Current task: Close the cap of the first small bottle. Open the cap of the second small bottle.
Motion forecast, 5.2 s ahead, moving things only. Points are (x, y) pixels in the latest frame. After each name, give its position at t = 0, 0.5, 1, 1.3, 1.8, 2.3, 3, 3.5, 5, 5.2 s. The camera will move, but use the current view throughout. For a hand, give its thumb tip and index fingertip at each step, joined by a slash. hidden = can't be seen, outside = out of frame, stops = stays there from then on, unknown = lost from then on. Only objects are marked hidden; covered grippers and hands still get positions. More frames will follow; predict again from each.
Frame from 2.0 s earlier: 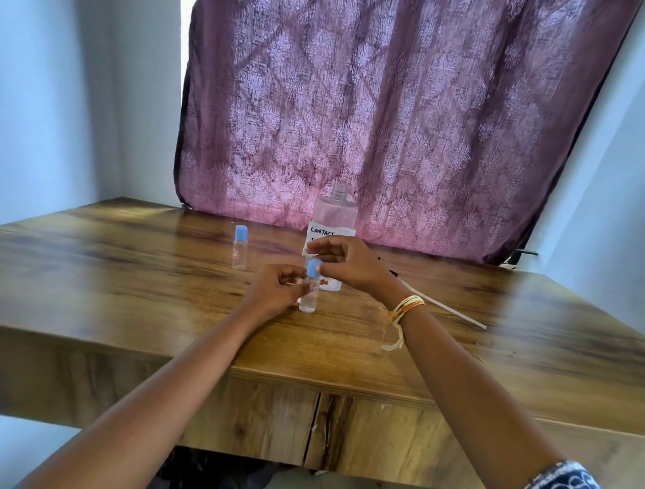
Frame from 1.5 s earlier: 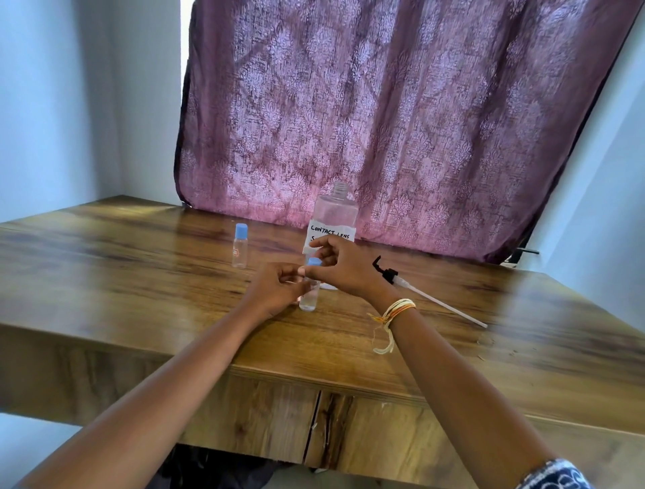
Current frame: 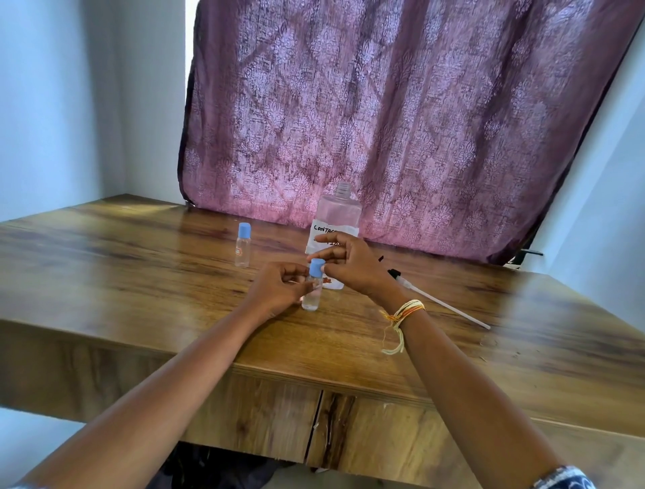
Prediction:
small clear plastic bottle: (312, 293) (312, 294) (308, 291) (293, 278) (282, 263) stops
small blue screw cap: (316, 267) (316, 267) (311, 264) (296, 253) (284, 240) stops
small clear plastic bottle: (242, 253) (242, 253) (242, 253) (242, 253) (242, 253) (242, 250) (246, 253) (312, 291) (334, 300) (334, 300)
small blue screw cap: (244, 230) (244, 230) (244, 230) (244, 230) (244, 230) (244, 231) (248, 233) (320, 269) (341, 272) (341, 273)
left hand: (319, 283)/(317, 272) (315, 282)/(319, 280) (312, 285)/(315, 274) (293, 273)/(291, 257) (277, 262)/(281, 252) (240, 245)/(235, 243) (259, 252)/(247, 251) (328, 299)/(309, 286) (340, 299)/(340, 292) (340, 299)/(340, 293)
right hand: (327, 271)/(318, 243) (322, 274)/(314, 252) (313, 280)/(319, 259) (315, 295)/(310, 283) (316, 296)/(308, 288) (317, 300)/(308, 290) (318, 299)/(309, 291) (325, 276)/(321, 277) (325, 277)/(335, 269) (328, 276)/(336, 270)

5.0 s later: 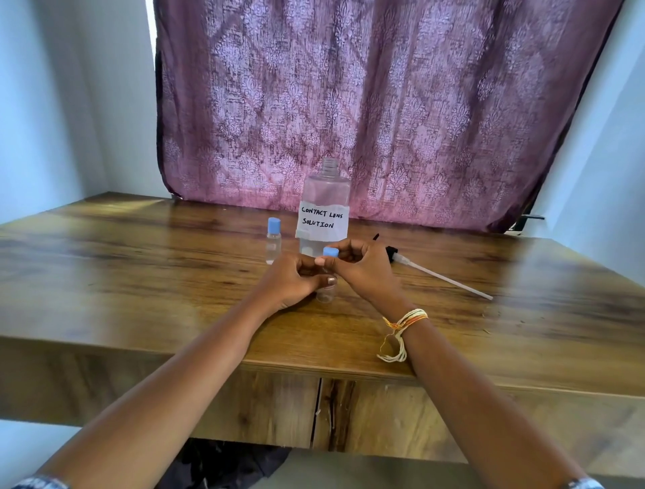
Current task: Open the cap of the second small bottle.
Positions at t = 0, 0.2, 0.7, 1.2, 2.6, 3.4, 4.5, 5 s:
right hand: (317, 261)/(326, 252) (319, 260)/(327, 252) (317, 259)/(320, 245) (333, 252)/(328, 239) (331, 255)/(330, 232) (324, 260)/(332, 234) stops

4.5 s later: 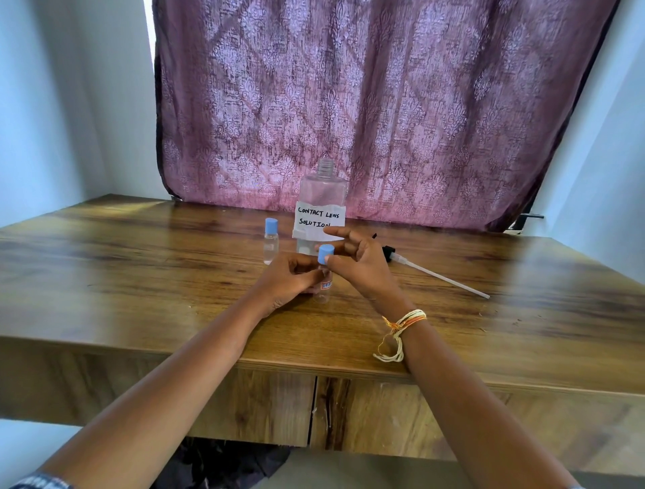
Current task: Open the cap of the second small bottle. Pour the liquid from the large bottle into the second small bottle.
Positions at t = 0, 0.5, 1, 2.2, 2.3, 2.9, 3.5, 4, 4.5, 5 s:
small clear plastic bottle: (322, 283) (323, 283) (324, 279) (317, 271) (316, 271) (290, 262) (288, 261) (290, 258) (294, 261) (298, 262)
small blue screw cap: (326, 254) (326, 252) (330, 244) (361, 267) (358, 272) stops
large labeled contact lens solution bottle: (321, 215) (321, 215) (321, 215) (321, 215) (321, 215) (321, 215) (321, 220) (328, 221) (331, 212) (338, 228)
left hand: (329, 273)/(332, 275) (327, 273)/(328, 276) (331, 273)/(336, 273) (318, 270)/(316, 260) (316, 269)/(316, 259) (297, 253)/(296, 248) (293, 252)/(292, 246) (296, 254)/(293, 249) (298, 254)/(300, 247) (305, 255)/(307, 249)
right hand: (322, 261)/(324, 232) (320, 260)/(325, 232) (331, 249)/(330, 233) (355, 275)/(357, 258) (357, 278)/(357, 259) (334, 249)/(355, 220) (308, 210)/(327, 195) (316, 221)/(327, 190) (322, 234)/(328, 194) (325, 246)/(329, 205)

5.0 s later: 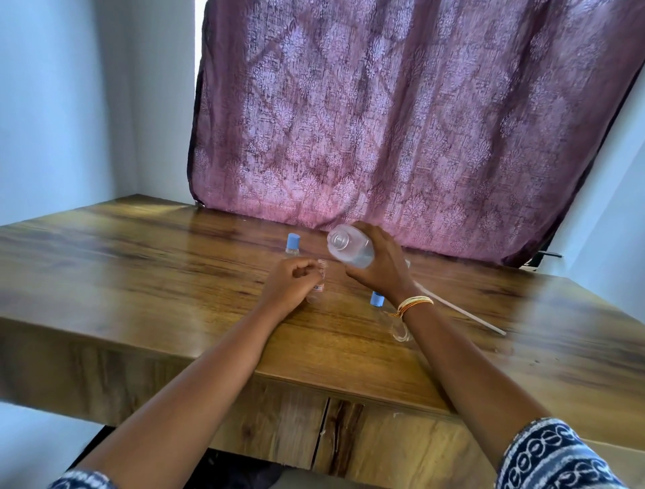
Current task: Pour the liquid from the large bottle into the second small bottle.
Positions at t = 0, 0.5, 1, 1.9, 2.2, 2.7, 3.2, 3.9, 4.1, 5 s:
large labeled contact lens solution bottle: (361, 250) (365, 257) (369, 256) (369, 257) (371, 257) (373, 255) stops
right hand: (345, 266)/(352, 227) (346, 272)/(350, 236) (348, 268)/(354, 235) (347, 269)/(350, 238) (350, 266)/(352, 237) (352, 263)/(354, 235) stops

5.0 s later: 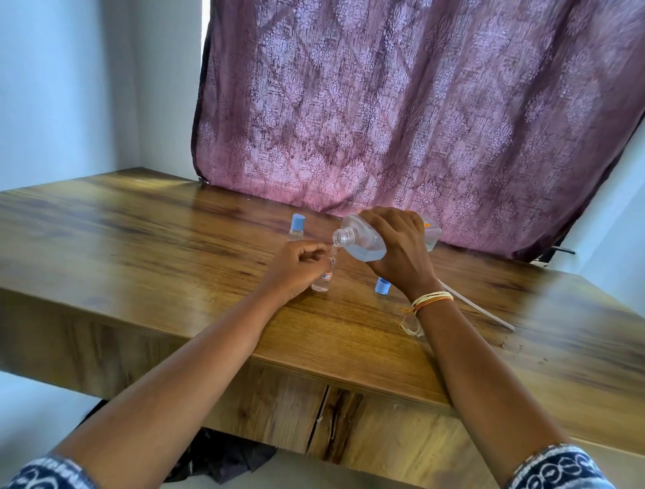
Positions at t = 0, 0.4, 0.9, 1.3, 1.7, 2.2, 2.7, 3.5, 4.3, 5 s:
large labeled contact lens solution bottle: (384, 238) (384, 237) (384, 237) (384, 237) (385, 236) (385, 237) (384, 237) (384, 236) (377, 223) (351, 217)
right hand: (360, 243)/(363, 217) (360, 244)/(362, 217) (360, 244)/(363, 217) (361, 243)/(363, 216) (362, 243)/(364, 215) (360, 243)/(363, 216) (361, 243)/(363, 216) (360, 244)/(362, 216) (359, 225)/(380, 194) (342, 213)/(344, 194)

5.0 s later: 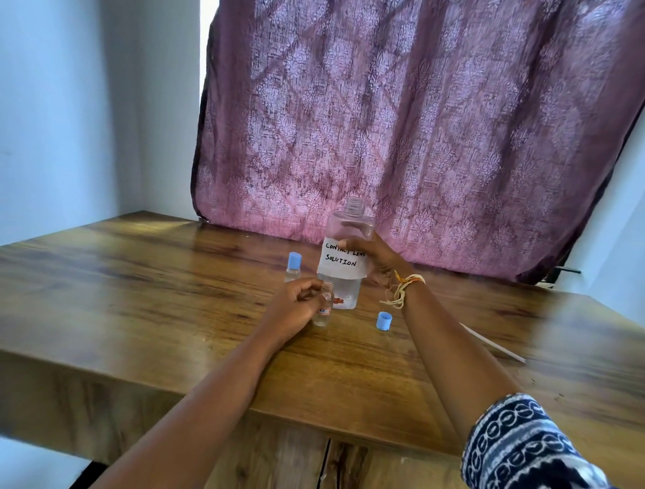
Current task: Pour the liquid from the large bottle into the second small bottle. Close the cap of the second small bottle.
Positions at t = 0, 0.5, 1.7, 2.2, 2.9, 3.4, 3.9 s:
small clear plastic bottle: (324, 305) (327, 307) (339, 322) stops
small blue screw cap: (384, 321) (383, 320) (347, 295) stops
left hand: (329, 299)/(331, 289) (335, 312)/(331, 292) (345, 323)/(344, 305) stops
right hand: (338, 249)/(339, 229) (372, 324)/(378, 306) (349, 296)/(349, 281) (336, 300)/(345, 283) (345, 305)/(346, 273) (348, 305)/(352, 267) (346, 305)/(352, 264)

